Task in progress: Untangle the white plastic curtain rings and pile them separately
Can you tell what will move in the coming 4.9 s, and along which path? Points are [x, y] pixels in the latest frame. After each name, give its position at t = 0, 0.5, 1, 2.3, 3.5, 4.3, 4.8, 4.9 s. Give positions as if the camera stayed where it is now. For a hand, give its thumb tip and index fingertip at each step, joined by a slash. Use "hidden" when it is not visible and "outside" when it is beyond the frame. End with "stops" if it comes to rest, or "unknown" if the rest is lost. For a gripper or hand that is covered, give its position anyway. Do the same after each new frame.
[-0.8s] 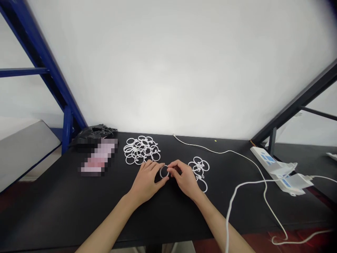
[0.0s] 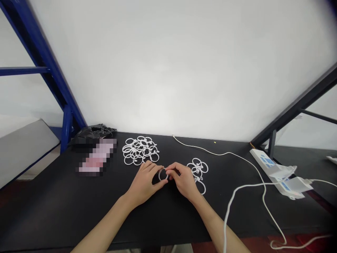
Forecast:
white curtain ring: [191, 167] [191, 167] [191, 167] [174, 161] [169, 163] [168, 161] hidden hidden
left hand: [165, 179]/[165, 170] [165, 177]/[166, 167] [146, 148]/[141, 143] [163, 180]/[166, 181] [168, 168]/[170, 169] [167, 166]/[169, 167] [145, 155]/[146, 154] [144, 155]/[147, 154]
right hand: [168, 169]/[167, 172] [168, 168]/[167, 169] [167, 166]/[166, 172] [172, 167]/[176, 166] [174, 163]/[173, 159] [173, 162]/[173, 157] [181, 156]/[178, 159] [181, 156]/[179, 158]

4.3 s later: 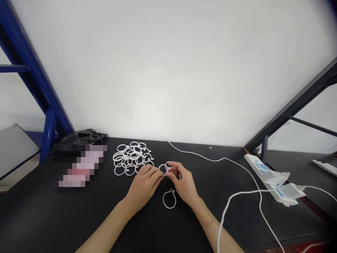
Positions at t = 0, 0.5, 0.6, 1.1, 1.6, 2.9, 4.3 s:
white curtain ring: hidden hidden hidden [173, 167] [173, 166] [162, 176] hidden
left hand: [161, 175]/[163, 177] [137, 163]/[139, 162] [137, 164]/[139, 162] [155, 177]/[159, 176] [156, 176]/[159, 177] [163, 180]/[164, 183] [128, 161]/[130, 160]
right hand: [168, 171]/[167, 165] [176, 165]/[173, 167] [176, 164]/[174, 167] [172, 171]/[171, 169] [176, 165]/[174, 158] [165, 171]/[163, 167] [171, 169]/[172, 168]

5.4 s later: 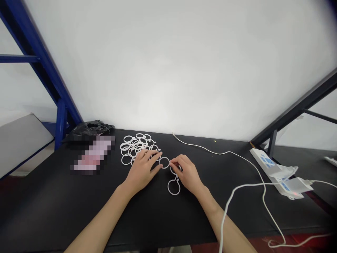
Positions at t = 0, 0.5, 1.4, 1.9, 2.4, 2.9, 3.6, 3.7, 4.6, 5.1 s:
white curtain ring: [175, 169] [175, 169] [175, 169] [174, 171] [168, 165] [170, 166] hidden hidden hidden hidden
white curtain ring: [174, 187] [174, 187] [174, 187] [174, 187] [174, 187] [174, 187] [173, 183] [173, 179] [167, 169] hidden
left hand: [160, 163]/[162, 153] [163, 168]/[167, 157] [136, 151]/[135, 143] [160, 165]/[166, 162] [166, 168]/[167, 170] [168, 169]/[169, 171] [137, 147]/[142, 146] [137, 148]/[143, 146] [170, 175]/[171, 164] [151, 158]/[151, 149]
right hand: [172, 163]/[170, 165] [170, 164]/[168, 168] [174, 166]/[173, 164] [175, 165]/[172, 163] [171, 165]/[171, 161] [175, 162]/[174, 165] [171, 178]/[174, 177] [171, 172]/[173, 174] [171, 166]/[171, 169] [172, 162]/[171, 160]

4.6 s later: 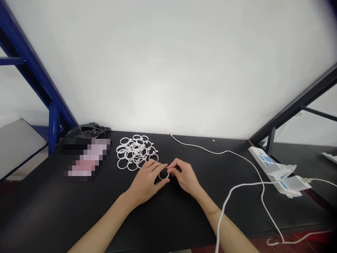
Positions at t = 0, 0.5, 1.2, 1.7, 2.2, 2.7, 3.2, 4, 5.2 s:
white curtain ring: hidden hidden hidden hidden hidden hidden hidden [166, 175] [157, 168]
left hand: [167, 178]/[169, 166] [148, 161]/[148, 151] [148, 160]/[142, 146] [151, 162]/[142, 147] [152, 163]/[145, 149] [152, 162]/[150, 152] [146, 157]/[144, 148] [146, 157]/[147, 155] [140, 155]/[141, 153]
right hand: [168, 168]/[169, 171] [170, 164]/[168, 161] [169, 166]/[168, 166] [169, 166]/[168, 167] [169, 166]/[167, 167] [169, 167]/[168, 168] [168, 168]/[167, 169] [167, 168]/[166, 169] [156, 152]/[155, 148]

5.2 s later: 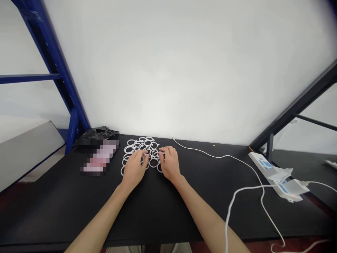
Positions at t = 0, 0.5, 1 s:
left hand: [147, 155]/[147, 153] [157, 163]/[160, 159] [160, 170]/[164, 163]
right hand: [160, 152]/[159, 149] [155, 175]/[153, 174] [164, 168]/[164, 162]

